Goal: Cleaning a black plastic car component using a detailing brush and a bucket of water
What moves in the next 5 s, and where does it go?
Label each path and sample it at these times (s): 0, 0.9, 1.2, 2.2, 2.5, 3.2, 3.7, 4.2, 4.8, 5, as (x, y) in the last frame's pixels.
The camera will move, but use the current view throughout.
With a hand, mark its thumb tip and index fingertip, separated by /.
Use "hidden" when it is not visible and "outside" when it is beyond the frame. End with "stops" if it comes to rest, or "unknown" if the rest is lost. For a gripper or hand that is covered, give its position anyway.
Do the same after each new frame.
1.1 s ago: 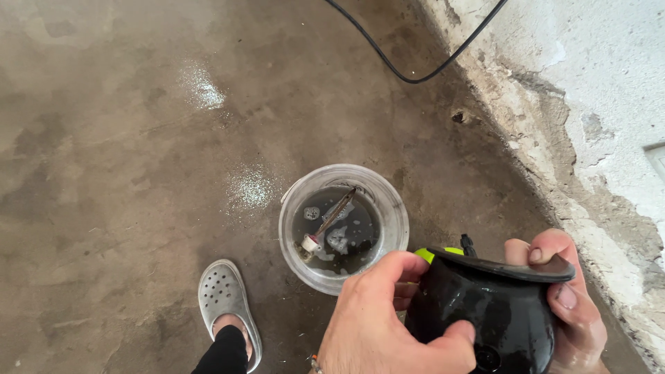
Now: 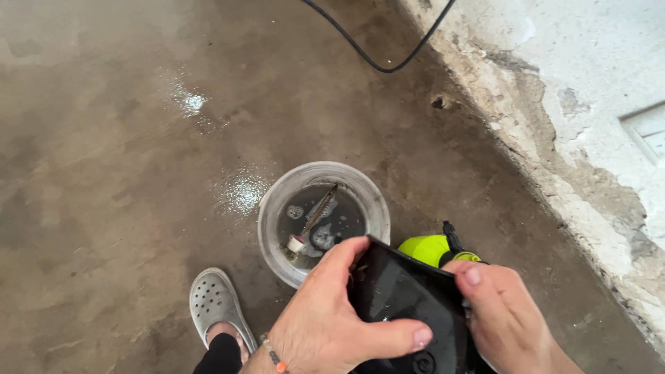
black plastic car component: (414, 306) (395, 278) (393, 280) (393, 295) (388, 299) (404, 289) (393, 289) (404, 289) (398, 299) (395, 290)
left hand: (421, 329)/(386, 257) (395, 289)/(396, 259) (387, 292)/(393, 264) (383, 286)/(383, 295) (373, 279)/(377, 287) (375, 269)/(359, 277) (390, 309)/(389, 274) (398, 310)/(405, 265) (389, 278)/(395, 278) (353, 273)/(375, 265)
right hand: (460, 267)/(439, 306) (410, 328)/(406, 286) (405, 331)/(407, 306) (403, 355)/(416, 330) (414, 356)/(415, 339) (440, 335)/(447, 316) (413, 335)/(400, 288) (420, 341)/(411, 290) (397, 351)/(400, 314) (413, 348)/(408, 299)

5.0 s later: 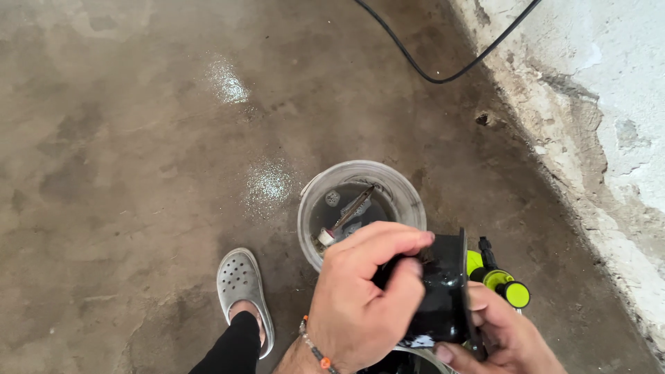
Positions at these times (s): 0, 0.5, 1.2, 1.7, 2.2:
black plastic car component: (436, 291) (437, 286) (440, 305) (444, 312) (445, 310)
left hand: (409, 264)/(431, 261) (439, 290)/(423, 269) (446, 315)/(441, 289) (428, 280)/(432, 285) (459, 345)/(425, 290)
right hand: (440, 353)/(441, 304) (449, 340)/(457, 313) (469, 333)/(457, 333) (459, 358)/(454, 345) (483, 359)/(486, 343)

